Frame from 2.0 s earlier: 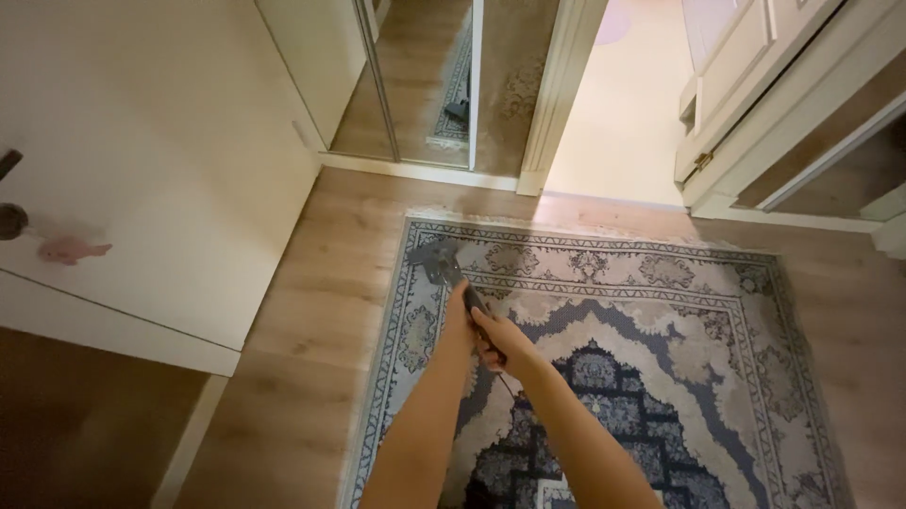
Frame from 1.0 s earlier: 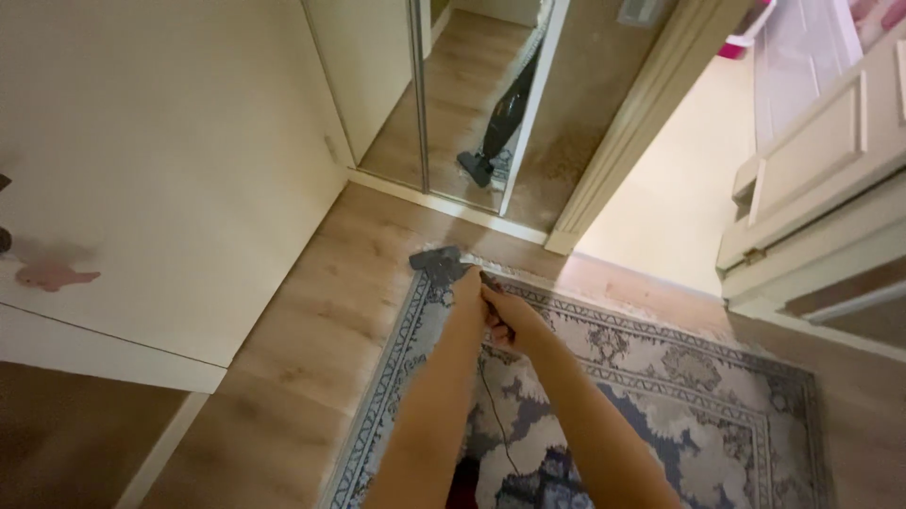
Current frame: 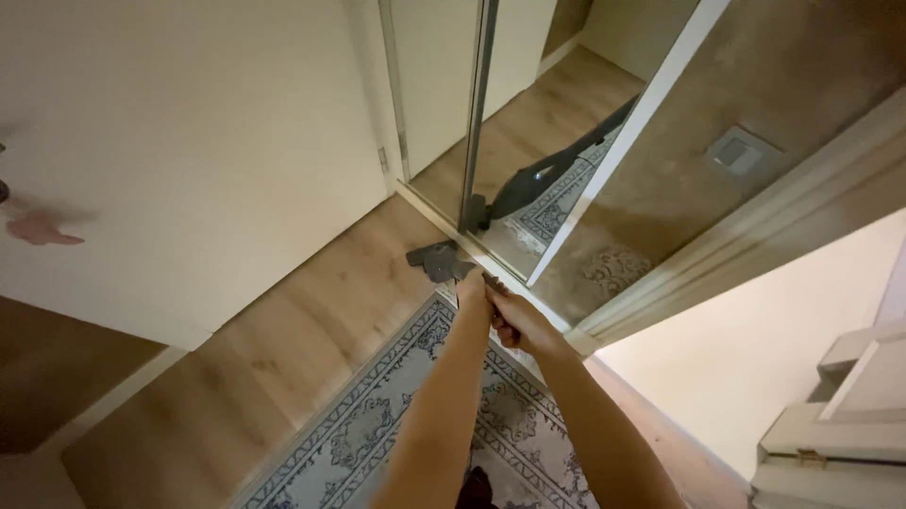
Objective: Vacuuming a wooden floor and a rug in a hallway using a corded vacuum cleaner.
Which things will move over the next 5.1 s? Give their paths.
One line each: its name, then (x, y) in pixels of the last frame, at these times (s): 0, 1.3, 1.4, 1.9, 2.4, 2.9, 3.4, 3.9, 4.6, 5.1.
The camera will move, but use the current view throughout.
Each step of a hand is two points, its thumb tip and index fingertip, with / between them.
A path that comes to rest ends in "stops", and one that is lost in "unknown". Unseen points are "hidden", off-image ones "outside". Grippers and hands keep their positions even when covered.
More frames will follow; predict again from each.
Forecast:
dark gray corded stick vacuum cleaner: (454, 270) (422, 189) (419, 184) (416, 176) (417, 170) (417, 173) (418, 175) (416, 187) (416, 174) (412, 193)
left hand: (481, 264)/(485, 270) (433, 194)/(441, 200) (430, 189)/(440, 195) (418, 179)/(425, 196) (416, 176)/(422, 192) (406, 179)/(423, 187) (407, 173)/(422, 184) (404, 187)/(421, 195) (407, 178)/(421, 190) (416, 196)/(412, 220)
right hand: (489, 282)/(491, 303) (449, 195)/(460, 209) (444, 189)/(462, 207) (436, 173)/(452, 196) (436, 165)/(442, 180) (573, 51)/(572, 50) (584, 69)/(586, 54) (580, 83)/(585, 68) (428, 174)/(443, 193) (437, 201)/(458, 218)

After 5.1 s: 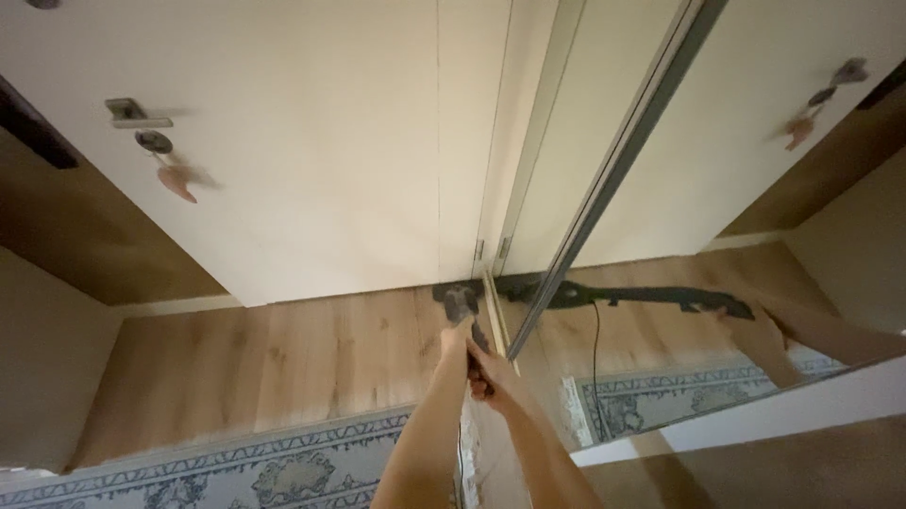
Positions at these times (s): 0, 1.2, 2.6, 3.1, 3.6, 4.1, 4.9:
dark gray corded stick vacuum cleaner: (463, 311) (374, 379) (375, 337) (379, 343) (370, 370) (366, 384) (338, 388)
left hand: (474, 312)/(461, 330) (385, 361)/(396, 376) (399, 367)/(387, 352) (399, 371)/(388, 355) (383, 377)/(393, 403) (373, 375)/(382, 381) (352, 374)/(359, 382)
right hand: (467, 338)/(476, 366) (369, 400)/(367, 420) (387, 390)/(394, 361) (390, 391)/(394, 366) (372, 410)/(395, 397) (355, 414)/(373, 398) (333, 417)/(339, 402)

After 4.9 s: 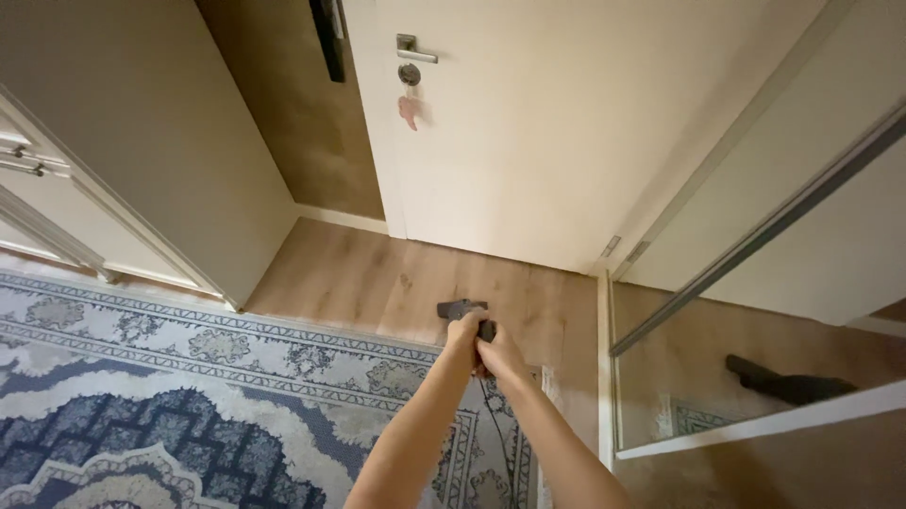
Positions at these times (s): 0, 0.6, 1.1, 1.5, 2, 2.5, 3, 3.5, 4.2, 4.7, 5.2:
dark gray corded stick vacuum cleaner: (474, 315) (455, 283) (446, 270) (445, 274) (434, 303) (410, 330) (376, 321) (383, 300) (397, 260) (396, 253) (374, 285)
left hand: (484, 310)/(485, 320) (466, 294)/(464, 306) (451, 288)/(448, 301) (451, 290)/(445, 301) (452, 314)/(445, 321) (430, 337)/(430, 346) (396, 324)/(389, 334) (407, 314)/(404, 327) (408, 281)/(398, 296) (400, 272)/(391, 288) (382, 302)/(373, 317)
right hand: (473, 333)/(477, 326) (448, 307)/(455, 301) (435, 302)/(449, 294) (435, 301)/(446, 302) (433, 328)/(437, 324) (411, 356)/(418, 349) (376, 347)/(380, 339) (377, 330)/(383, 324) (385, 297)/(390, 301) (389, 296)/(393, 291) (368, 320)/(378, 307)

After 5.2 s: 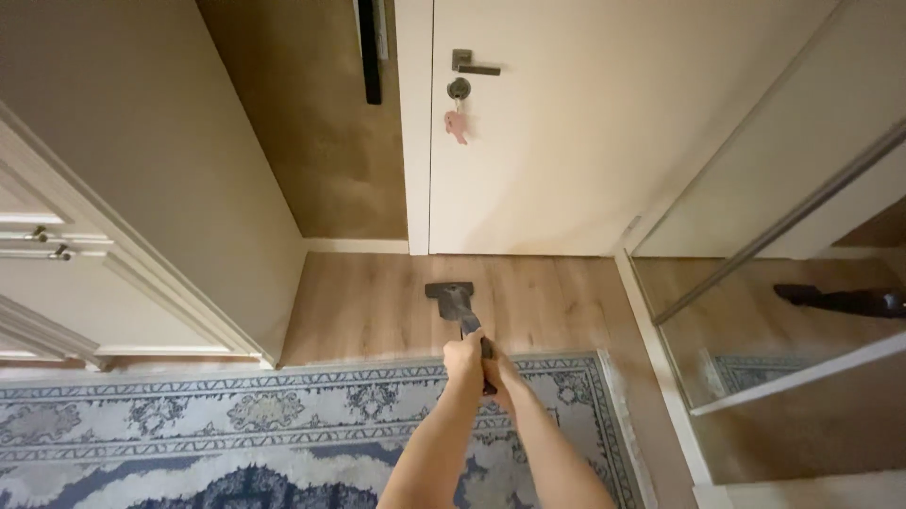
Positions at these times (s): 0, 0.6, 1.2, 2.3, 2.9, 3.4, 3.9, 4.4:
dark gray corded stick vacuum cleaner: (464, 315) (443, 399) (420, 377) (415, 303) (407, 341) (384, 392) (359, 418) (362, 388)
left hand: (482, 331)/(469, 347) (473, 415)/(460, 431) (441, 394)/(434, 410) (434, 334)/(428, 356) (423, 370)/(413, 395) (399, 421)/(388, 442) (379, 432)/(369, 451) (378, 411)/(371, 433)
right hand: (470, 352)/(470, 336) (466, 442)/(464, 428) (430, 425)/(434, 403) (418, 362)/(429, 342) (414, 394)/(418, 378) (385, 450)/(384, 439) (364, 463)/(361, 463) (358, 441)/(362, 424)

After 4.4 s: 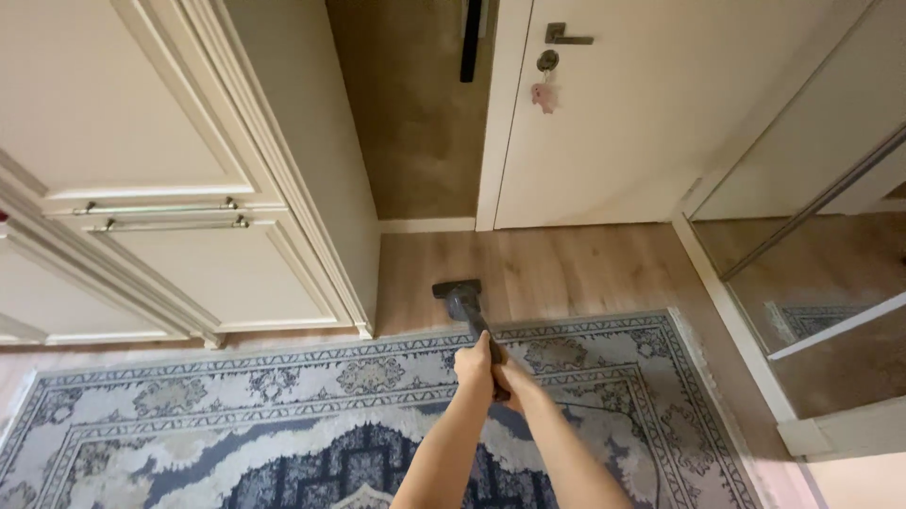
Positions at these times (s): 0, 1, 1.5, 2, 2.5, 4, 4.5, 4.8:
dark gray corded stick vacuum cleaner: (471, 314) (463, 259) (464, 287) (457, 338) (429, 364) (412, 282) (411, 270) (408, 270)
left hand: (487, 332)/(478, 355) (477, 284)/(468, 308) (476, 308)/(466, 332) (482, 368)/(472, 394) (461, 389)/(455, 414) (420, 304)/(413, 306) (417, 291)/(409, 297) (415, 289)/(407, 297)
right hand: (479, 353)/(477, 342) (468, 304)/(470, 295) (468, 330)/(470, 318) (471, 405)/(472, 383) (454, 425)/(452, 397) (414, 327)/(421, 319) (409, 299)/(410, 293) (407, 300)/(406, 300)

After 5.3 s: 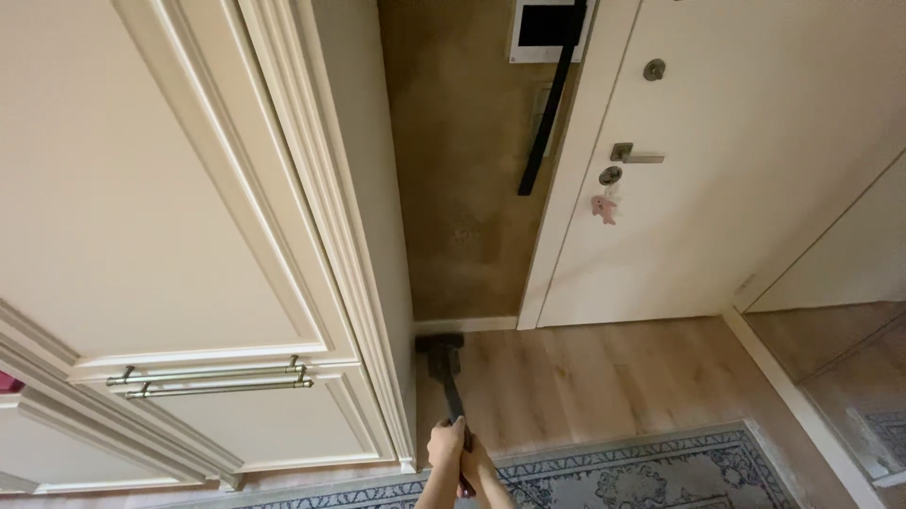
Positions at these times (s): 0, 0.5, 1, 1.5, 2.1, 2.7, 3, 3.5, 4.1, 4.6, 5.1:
dark gray corded stick vacuum cleaner: (449, 382) (447, 408) (455, 462) (474, 508) (473, 459) (460, 394) (458, 381) (468, 393) (497, 434) (529, 474) (529, 463)
left hand: (464, 417)/(453, 421) (463, 452)/(450, 454) outside outside (487, 492)/(479, 497) (478, 433)/(467, 434) (485, 427)/(464, 419) (510, 445)/(492, 430) (546, 474)/(527, 454) (571, 502)/(560, 494) (572, 496)/(559, 487)
right hand: (454, 471)/(446, 467) (455, 472)/(456, 471) outside outside outside (469, 457)/(474, 467) (470, 449)/(469, 440) (491, 461)/(492, 462) (524, 486)/(529, 498) outside outside

